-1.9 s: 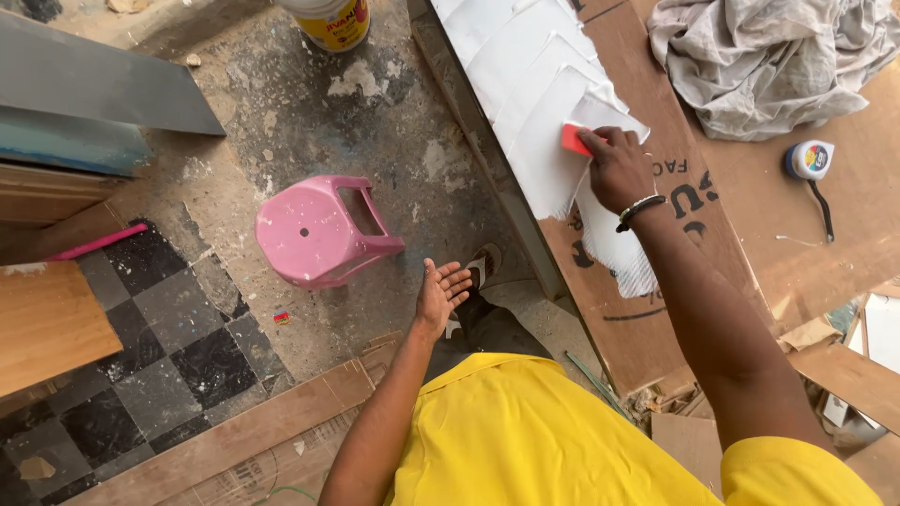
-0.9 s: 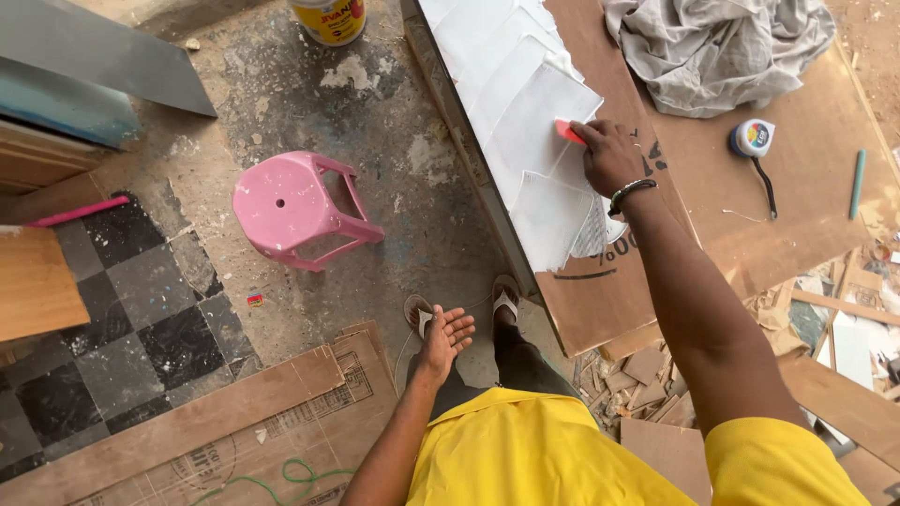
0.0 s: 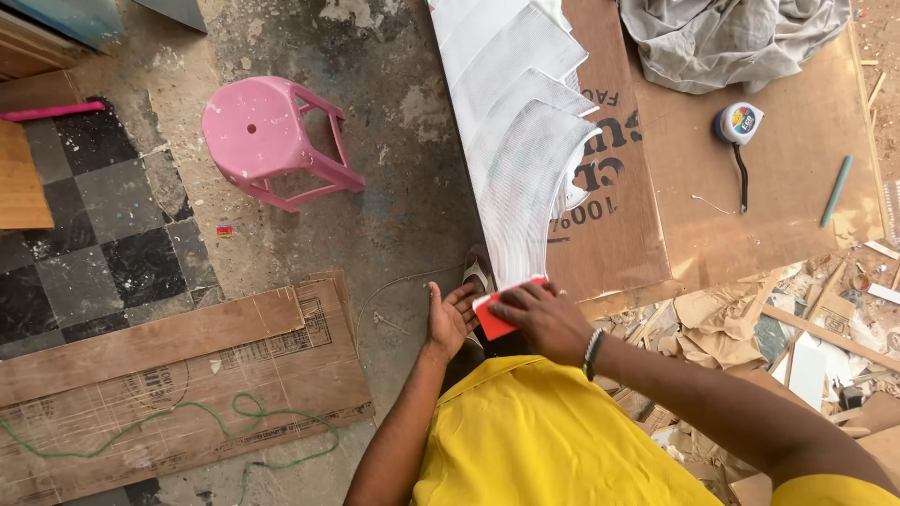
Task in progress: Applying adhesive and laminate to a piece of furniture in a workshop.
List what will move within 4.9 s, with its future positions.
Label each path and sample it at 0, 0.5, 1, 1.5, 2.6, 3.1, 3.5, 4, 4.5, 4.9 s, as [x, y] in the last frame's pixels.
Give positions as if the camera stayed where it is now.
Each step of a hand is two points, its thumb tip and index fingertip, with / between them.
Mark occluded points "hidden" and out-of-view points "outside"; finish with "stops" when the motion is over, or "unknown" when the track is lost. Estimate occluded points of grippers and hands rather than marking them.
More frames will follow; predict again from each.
red plastic glue spreader: [498, 315] [512, 300] [500, 323] [563, 180] [581, 217] [582, 217] [571, 213] [521, 259] [534, 18] outside
left hand: [430, 285]/[474, 288] [418, 354]/[455, 345] [421, 370]/[456, 351] [492, 317]/[489, 309] [483, 301]/[488, 297] [488, 302]/[501, 295] [488, 298]/[500, 291] [475, 328]/[468, 334] [516, 328]/[518, 322] [533, 343]/[528, 331]
right hand: [517, 312]/[490, 293] [537, 306]/[516, 286] [532, 331]/[505, 310] [590, 195]/[561, 181] [603, 226]/[575, 211] [604, 226]/[578, 211] [596, 220]/[570, 206] [553, 257]/[527, 245] [562, 17]/[534, 19] outside

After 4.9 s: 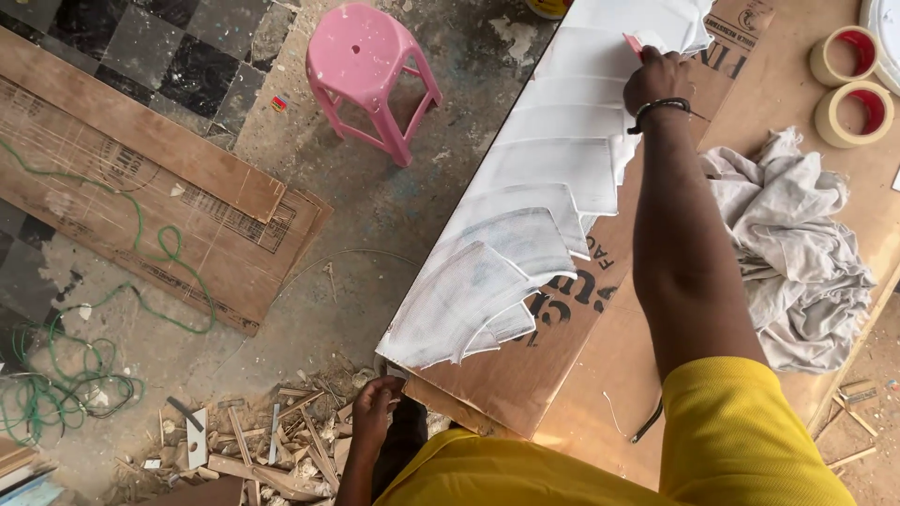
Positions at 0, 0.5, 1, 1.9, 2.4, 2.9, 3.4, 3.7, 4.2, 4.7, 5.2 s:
red plastic glue spreader: [634, 46] [525, 123] [396, 342] [368, 340] [413, 370] [607, 142] [519, 211] [460, 452] [462, 443] [429, 445] [491, 377]
left hand: [387, 387]/[393, 375] [351, 365]/[373, 348] [342, 352]/[379, 338] [325, 380]/[361, 377] [319, 387]/[353, 379] [384, 392]/[389, 367] [371, 392]/[381, 364] [367, 403]/[385, 368] [372, 388]/[384, 357] [347, 399]/[384, 356] [369, 420]/[381, 373]
right hand: [642, 71]/[637, 49] [543, 159]/[528, 129] [422, 349]/[409, 325] [384, 361]/[383, 336] [433, 381]/[424, 359] [628, 164]/[611, 143] [544, 229]/[523, 209] [489, 441]/[457, 421] [491, 444]/[457, 420] [459, 437]/[428, 421] [521, 382]/[490, 368]

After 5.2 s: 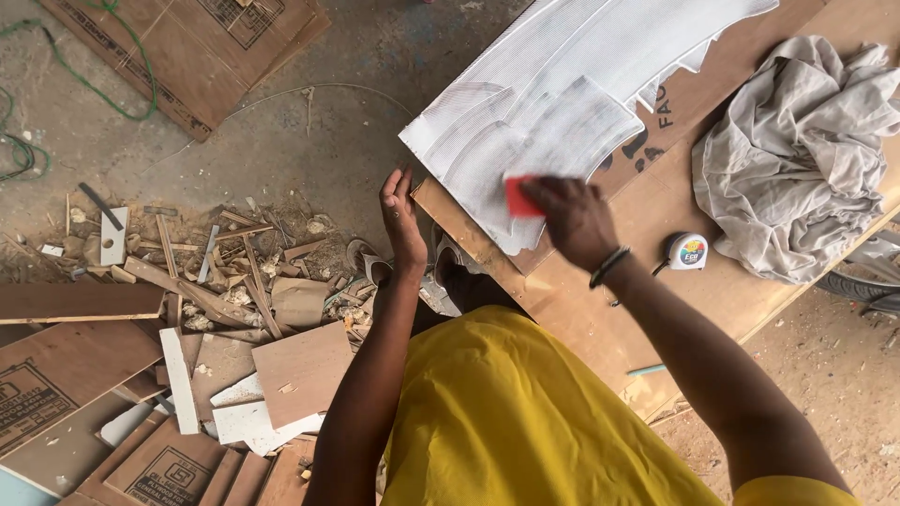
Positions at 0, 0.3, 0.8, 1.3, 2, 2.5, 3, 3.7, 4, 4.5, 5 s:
red plastic glue spreader: [523, 195] [540, 232] [566, 261] [607, 171] [637, 82] [624, 81] [592, 146] outside outside [736, 23] outside
left hand: [385, 199]/[396, 169] [389, 197]/[398, 168] [395, 194]/[399, 170] [423, 184]/[392, 165] [343, 168]/[324, 152] [237, 41]/[248, 39] outside outside outside outside outside
right hand: [553, 208]/[528, 185] [567, 240]/[540, 218] [592, 260]/[568, 232] [627, 188]/[610, 155] [646, 118]/[642, 78] [603, 120]/[622, 86] [569, 155]/[591, 151] outside outside outside/[727, 34] outside

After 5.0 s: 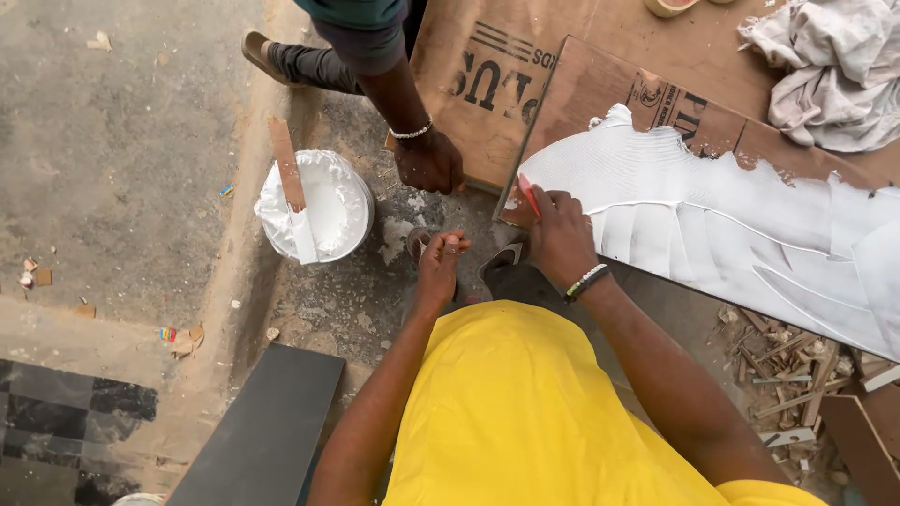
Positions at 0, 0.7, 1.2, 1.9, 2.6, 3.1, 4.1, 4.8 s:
red plastic glue spreader: [529, 195] [573, 182] [748, 244] [863, 212] [879, 141] [877, 260] outside [788, 146]
crumpled grey cloth: [835, 70] [835, 70] [835, 70] [841, 58] [850, 25] stops
left hand: [451, 238]/[461, 234] [436, 217]/[450, 222] [454, 205]/[465, 208] [840, 137]/[840, 99] [818, 66]/[818, 39] [609, 63]/[582, 33] [608, 37]/[576, 36] [590, 39]/[579, 32]
right hand: [542, 222]/[542, 184] [566, 224]/[584, 183] [734, 264]/[745, 251] [832, 222]/[853, 231] [857, 169]/[872, 174] [845, 260]/[856, 274] [894, 318]/outside [754, 175]/[791, 155]

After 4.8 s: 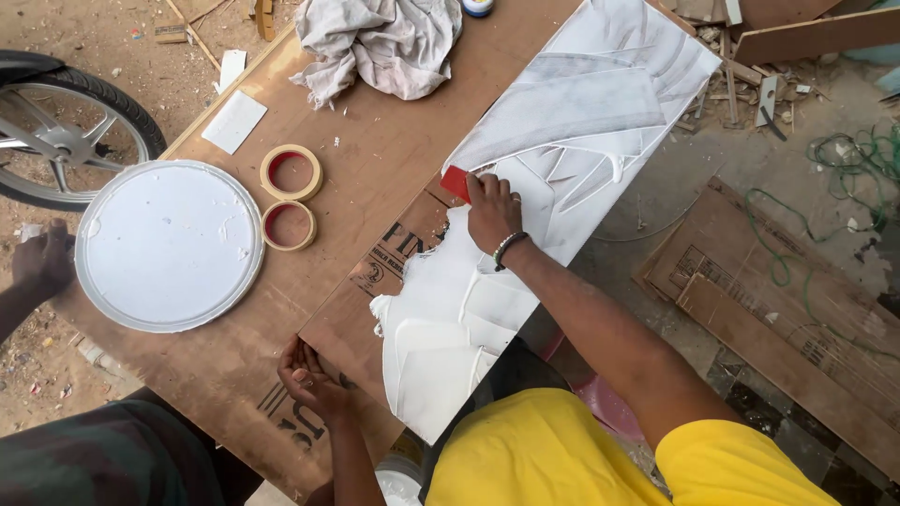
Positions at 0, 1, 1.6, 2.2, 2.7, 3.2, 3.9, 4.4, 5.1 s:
red plastic glue spreader: [457, 181] [564, 199] [393, 205] [442, 143] [437, 282] [450, 185] [441, 304] [262, 312] [385, 299]
left hand: [299, 375]/[296, 342] [302, 359]/[296, 337] [293, 375]/[291, 342] [292, 375]/[290, 340] [294, 381]/[293, 345] [294, 379]/[291, 346] [281, 391]/[288, 347] [270, 445]/[276, 397] [255, 451]/[272, 413]
right hand: [472, 212]/[465, 181] [582, 208]/[572, 189] [416, 229]/[417, 204] [446, 170]/[462, 155] [464, 299]/[451, 267] [447, 219]/[465, 204] [466, 334]/[454, 302] [288, 337]/[295, 302] [407, 330]/[396, 294]

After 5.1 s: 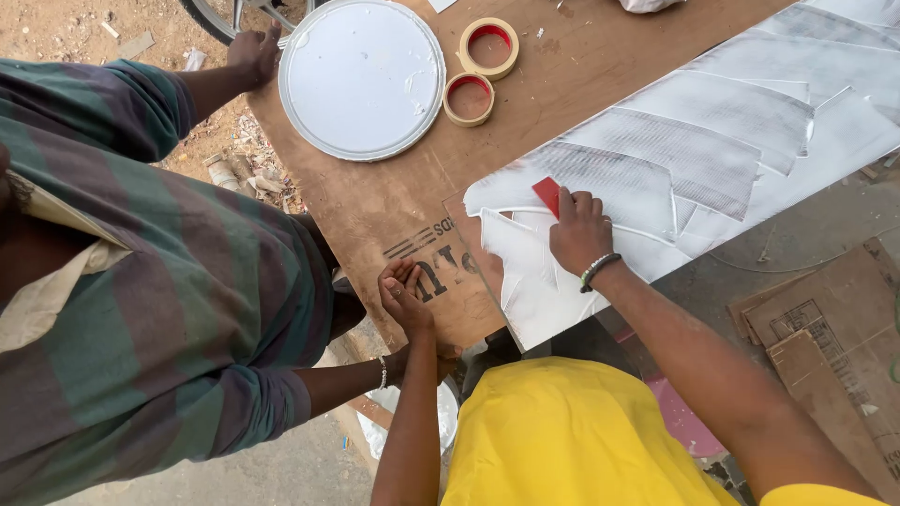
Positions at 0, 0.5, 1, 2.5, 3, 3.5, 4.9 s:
red plastic glue spreader: [548, 195] [491, 299] [517, 185] [528, 282] [718, 113] [845, 125] [552, 279]
left hand: [385, 284]/[397, 263] [358, 297]/[385, 264] [363, 293]/[388, 262] [410, 337]/[422, 300] [559, 401]/[553, 372] [541, 355]/[548, 324] [547, 416]/[549, 385]
right hand: [556, 233]/[562, 194] [518, 318]/[504, 278] [518, 217]/[535, 185] [545, 290]/[542, 298] [723, 117]/[713, 124] [854, 137]/[831, 129] [578, 263]/[547, 276]

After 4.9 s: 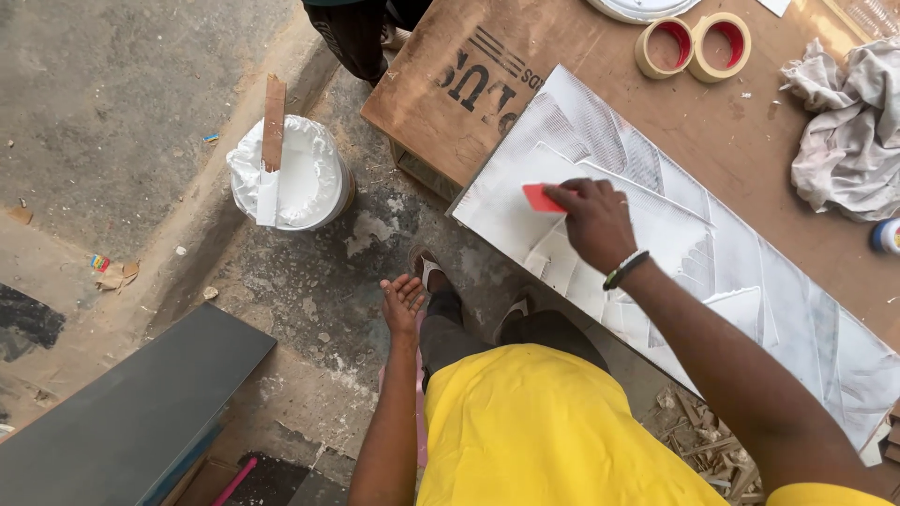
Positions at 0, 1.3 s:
red plastic glue spreader: [543, 198] [643, 212]
left hand: [381, 282]/[406, 277] [522, 305]/[542, 292]
right hand: [570, 214]/[544, 192] [676, 225]/[652, 209]

